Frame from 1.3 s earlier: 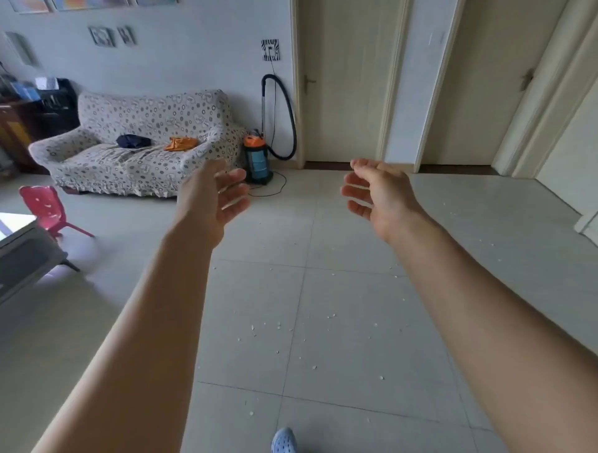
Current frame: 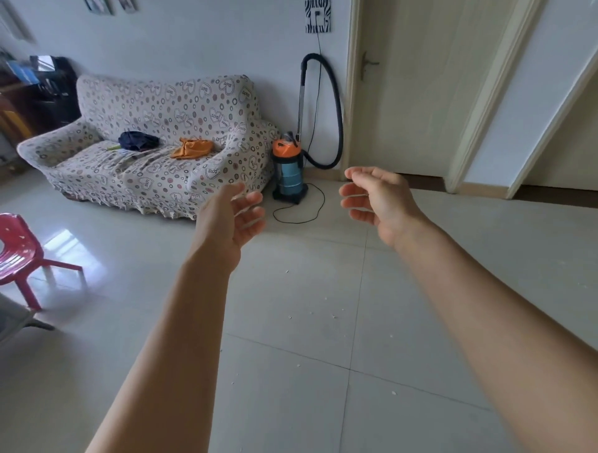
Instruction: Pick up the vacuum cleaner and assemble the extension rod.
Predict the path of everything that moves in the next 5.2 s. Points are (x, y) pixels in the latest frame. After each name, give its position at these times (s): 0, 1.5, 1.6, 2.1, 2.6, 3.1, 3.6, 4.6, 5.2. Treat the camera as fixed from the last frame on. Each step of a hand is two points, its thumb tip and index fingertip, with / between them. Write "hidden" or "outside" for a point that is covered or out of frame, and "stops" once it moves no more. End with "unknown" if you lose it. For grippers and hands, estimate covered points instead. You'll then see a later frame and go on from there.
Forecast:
orange and blue vacuum canister: (289, 171) (289, 171) (289, 171) (289, 171) (289, 171) (289, 171) (287, 167) (303, 176) (303, 177)
left hand: (242, 186)/(246, 186) (309, 80)/(310, 81) (307, 82)/(309, 82) (296, 89)/(298, 89) (291, 108)/(294, 107) (289, 125)/(287, 131) (289, 135)/(288, 141) (303, 150)/(303, 157) (304, 154)/(298, 163)
right hand: (354, 172)/(344, 174) (334, 75)/(332, 75) (329, 76)/(327, 77) (311, 83)/(309, 84) (304, 98)/(305, 99) (297, 99)/(303, 100) (296, 102)/(297, 103) (291, 105)/(293, 102) (297, 109)/(301, 105)

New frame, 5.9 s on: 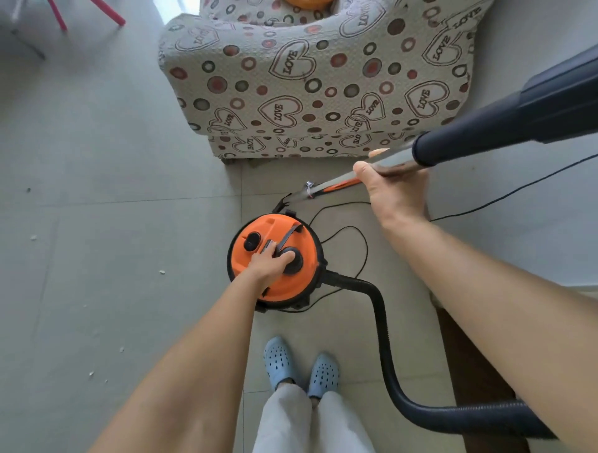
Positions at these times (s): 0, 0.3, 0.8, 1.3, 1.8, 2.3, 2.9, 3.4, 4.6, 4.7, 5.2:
orange and blue vacuum canister: (277, 261) (270, 273) (270, 273) (270, 273) (270, 273) (264, 272) (257, 278) (208, 326) (214, 382) stops
metal vacuum wand with nozzle and black hose: (388, 163) (335, 183) (257, 255) (192, 302) (151, 341) (176, 322) (174, 333) (115, 384) (30, 434) (32, 435) (60, 435)
left hand: (292, 250)/(276, 242) (266, 226)/(264, 229) (229, 234)/(244, 254) (197, 291)/(193, 312) (172, 331)/(174, 336) (192, 320)/(190, 330) (181, 334)/(184, 339) (118, 389)/(124, 391) outside outside outside
right hand: (358, 161)/(379, 161) (299, 183)/(313, 175) (220, 270)/(241, 254) (169, 376)/(158, 408) (167, 407)/(182, 430) (251, 292)/(262, 278) (245, 287)/(252, 284) (184, 348)/(192, 347) (90, 396)/(107, 355) (94, 395)/(107, 355) (126, 400)/(135, 359)

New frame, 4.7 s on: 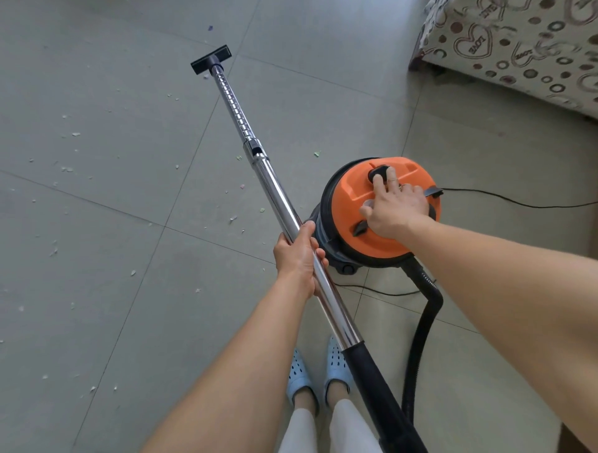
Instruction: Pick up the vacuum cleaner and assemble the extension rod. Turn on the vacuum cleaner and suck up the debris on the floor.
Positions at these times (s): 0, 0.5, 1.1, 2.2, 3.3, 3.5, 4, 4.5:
metal vacuum wand with nozzle and black hose: (288, 216) (315, 228) (348, 232) (351, 223) (329, 220) (324, 227) (307, 252) (280, 342)
left hand: (313, 224)/(307, 231) (341, 236)/(333, 242) (377, 247)/(365, 252) (374, 232)/(362, 238) (346, 240)/(335, 244) (337, 242)/(330, 254) (318, 266)/(313, 270) (296, 342)/(294, 343)
right hand: (366, 201)/(379, 171) (398, 217)/(407, 186) (426, 260)/(431, 217) (386, 259)/(375, 284) (306, 322)/(341, 265) (295, 318)/(329, 269) (276, 352)/(303, 303) outside/(283, 406)

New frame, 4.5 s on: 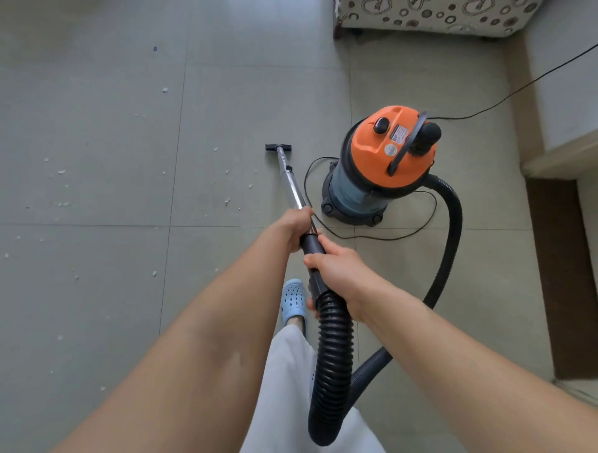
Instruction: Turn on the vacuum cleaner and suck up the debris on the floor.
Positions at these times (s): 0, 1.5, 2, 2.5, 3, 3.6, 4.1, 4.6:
metal vacuum wand with nozzle and black hose: (300, 202) (276, 284) (310, 361) (322, 402) (295, 362) (256, 301) (230, 246) (213, 207)
left hand: (311, 213)/(310, 220) (293, 282)/(290, 290) (326, 351)/(320, 351) (339, 386)/(341, 390) (311, 355)/(311, 360) (274, 300)/(276, 307) (248, 248)/(252, 257) (237, 211)/(238, 219)
right hand: (305, 258)/(314, 228) (292, 361)/(295, 315) outside/(336, 401) outside/(356, 448) outside/(324, 412) (278, 386)/(279, 338) (245, 313)/(252, 270) (223, 266)/(217, 247)

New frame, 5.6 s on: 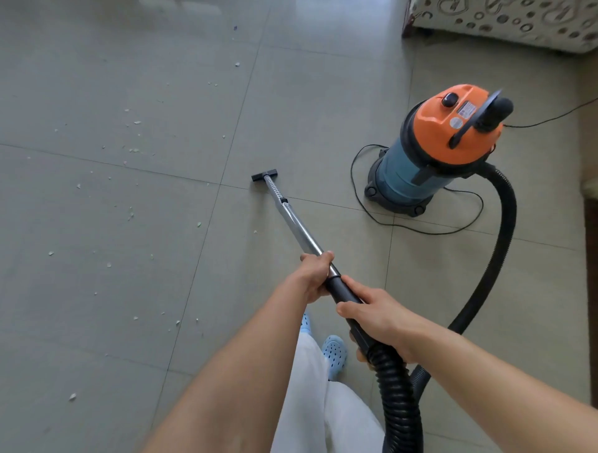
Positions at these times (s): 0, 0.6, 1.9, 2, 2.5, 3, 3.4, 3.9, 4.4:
metal vacuum wand with nozzle and black hose: (307, 240) (299, 253) (276, 339) (263, 326) (223, 259) (196, 195) (209, 200) (217, 169) (216, 111)
left hand: (332, 256)/(324, 263) (321, 262)/(315, 269) (304, 332)/(303, 336) (291, 321)/(291, 326) (251, 266)/(252, 274) (225, 205)/(228, 216) (240, 214)/(240, 224) (241, 183)/(241, 195) (239, 130)/(239, 144)
right hand: (339, 306)/(335, 272) (329, 320)/(319, 287) (336, 420)/(316, 394) (321, 404)/(300, 372) (260, 323)/(247, 287) (212, 245)/(207, 232) (221, 258)/(217, 233) (226, 218)/(228, 193) (228, 146)/(229, 126)

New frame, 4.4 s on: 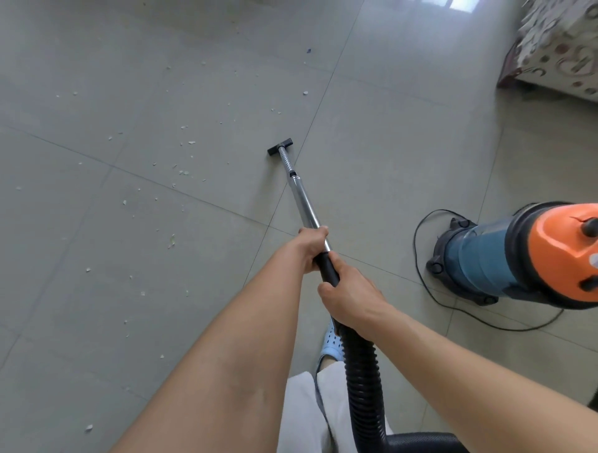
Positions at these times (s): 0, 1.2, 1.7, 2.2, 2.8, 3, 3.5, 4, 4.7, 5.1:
metal vacuum wand with nozzle and black hose: (307, 213) (294, 62) (323, 103) (355, 133) (338, 86) (329, 55) (315, 9) outside (260, 30) (252, 62)
left hand: (326, 230)/(320, 238) (311, 89)/(305, 106) (339, 131)/(330, 145) (370, 162)/(359, 174) (353, 115)/(345, 129) (344, 86)/(337, 103) (328, 40)/(322, 53) (302, 13)/(297, 30) (276, 60)/(272, 75) (273, 91)/(268, 105)
right hand: (328, 287)/(327, 246) (299, 99)/(301, 86) (325, 148)/(331, 129) (357, 186)/(360, 163) (344, 121)/(349, 104) (335, 85)/(340, 72) (316, 27)/(326, 16) (283, 5)/(286, 2) (260, 54)/(259, 49) (259, 90)/(259, 79)

